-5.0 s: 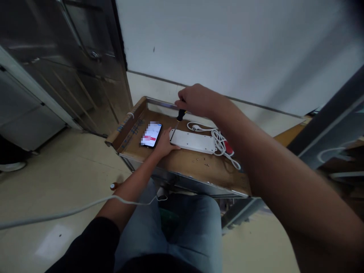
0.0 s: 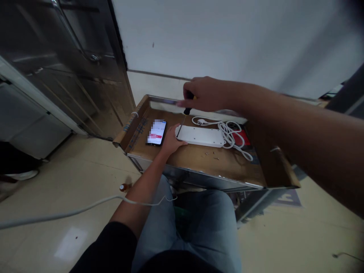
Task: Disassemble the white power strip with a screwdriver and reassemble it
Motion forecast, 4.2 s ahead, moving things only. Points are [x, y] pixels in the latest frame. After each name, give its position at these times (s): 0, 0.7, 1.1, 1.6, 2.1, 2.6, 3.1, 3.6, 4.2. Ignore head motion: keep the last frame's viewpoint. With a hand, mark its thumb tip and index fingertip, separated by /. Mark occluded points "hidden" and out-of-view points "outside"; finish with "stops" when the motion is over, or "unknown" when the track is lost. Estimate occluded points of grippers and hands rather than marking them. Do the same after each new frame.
black and yellow screwdriver: [187, 111] [192, 111] [192, 110] [189, 108] [182, 103] [182, 101] [192, 100] stops
right hand: [181, 103]/[187, 100] [186, 96]/[193, 96] [185, 97]/[195, 96] [185, 100]/[185, 92] [175, 98]/[176, 88] [174, 104]/[179, 101] [185, 100]/[189, 96] [191, 102]/[196, 92] [192, 99]/[194, 92]

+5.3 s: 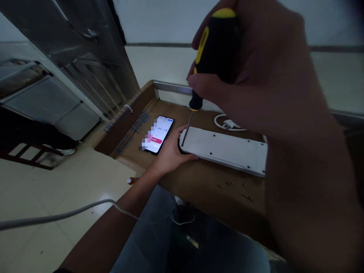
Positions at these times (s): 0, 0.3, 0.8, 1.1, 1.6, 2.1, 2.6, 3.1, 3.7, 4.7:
black and yellow screwdriver: [202, 80] [202, 78] [210, 82] [203, 82] [206, 86] [210, 83] [213, 83] [212, 84] [213, 86] [241, 71]
left hand: [199, 158]/[190, 126] [199, 158]/[190, 127] [200, 159]/[191, 127] [199, 158]/[191, 127] [199, 159]/[192, 128] [199, 158]/[191, 127] [200, 159]/[192, 127] [200, 158]/[192, 127] [199, 158]/[192, 127] [195, 148]/[189, 138]
right hand: [200, 84]/[210, 56] [185, 85]/[210, 51] [171, 76]/[189, 61] [178, 81]/[205, 60] [201, 76]/[194, 66] [206, 72]/[206, 46] [201, 71]/[206, 65] [207, 75]/[221, 67] [209, 71]/[209, 61] [248, 34]/[238, 22]

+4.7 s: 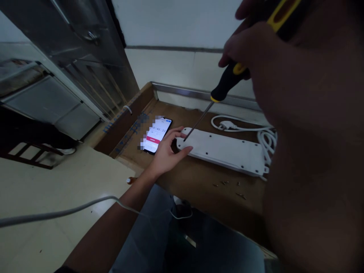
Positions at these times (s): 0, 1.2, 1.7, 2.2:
black and yellow screwdriver: [230, 77] [252, 60] [218, 80] [222, 80]
left hand: [191, 148]/[186, 139] [187, 144]/[183, 146] [197, 170]/[199, 173] [204, 188]/[206, 184]
right hand: [234, 45]/[225, 34] [259, 36]/[272, 9] [223, 67]/[230, 46] [228, 64]/[233, 44]

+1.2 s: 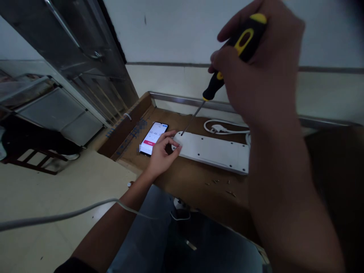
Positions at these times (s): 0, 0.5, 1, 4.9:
black and yellow screwdriver: [217, 80] [199, 93] [201, 93] outside
white power strip back cover: [211, 151] [211, 151] [211, 151] [202, 148]
left hand: [181, 147]/[177, 148] [190, 170]/[191, 173] [196, 187]/[198, 183] [185, 158]/[195, 141]
right hand: [220, 64]/[222, 49] [202, 83]/[203, 69] [205, 81]/[205, 68] unknown

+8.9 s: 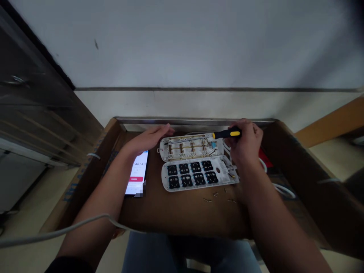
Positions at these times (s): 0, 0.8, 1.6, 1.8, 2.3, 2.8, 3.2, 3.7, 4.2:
left hand: [170, 124]/[175, 132] [172, 123]/[174, 128] [170, 129]/[166, 140] [170, 131]/[166, 138] [174, 133]/[168, 139] stops

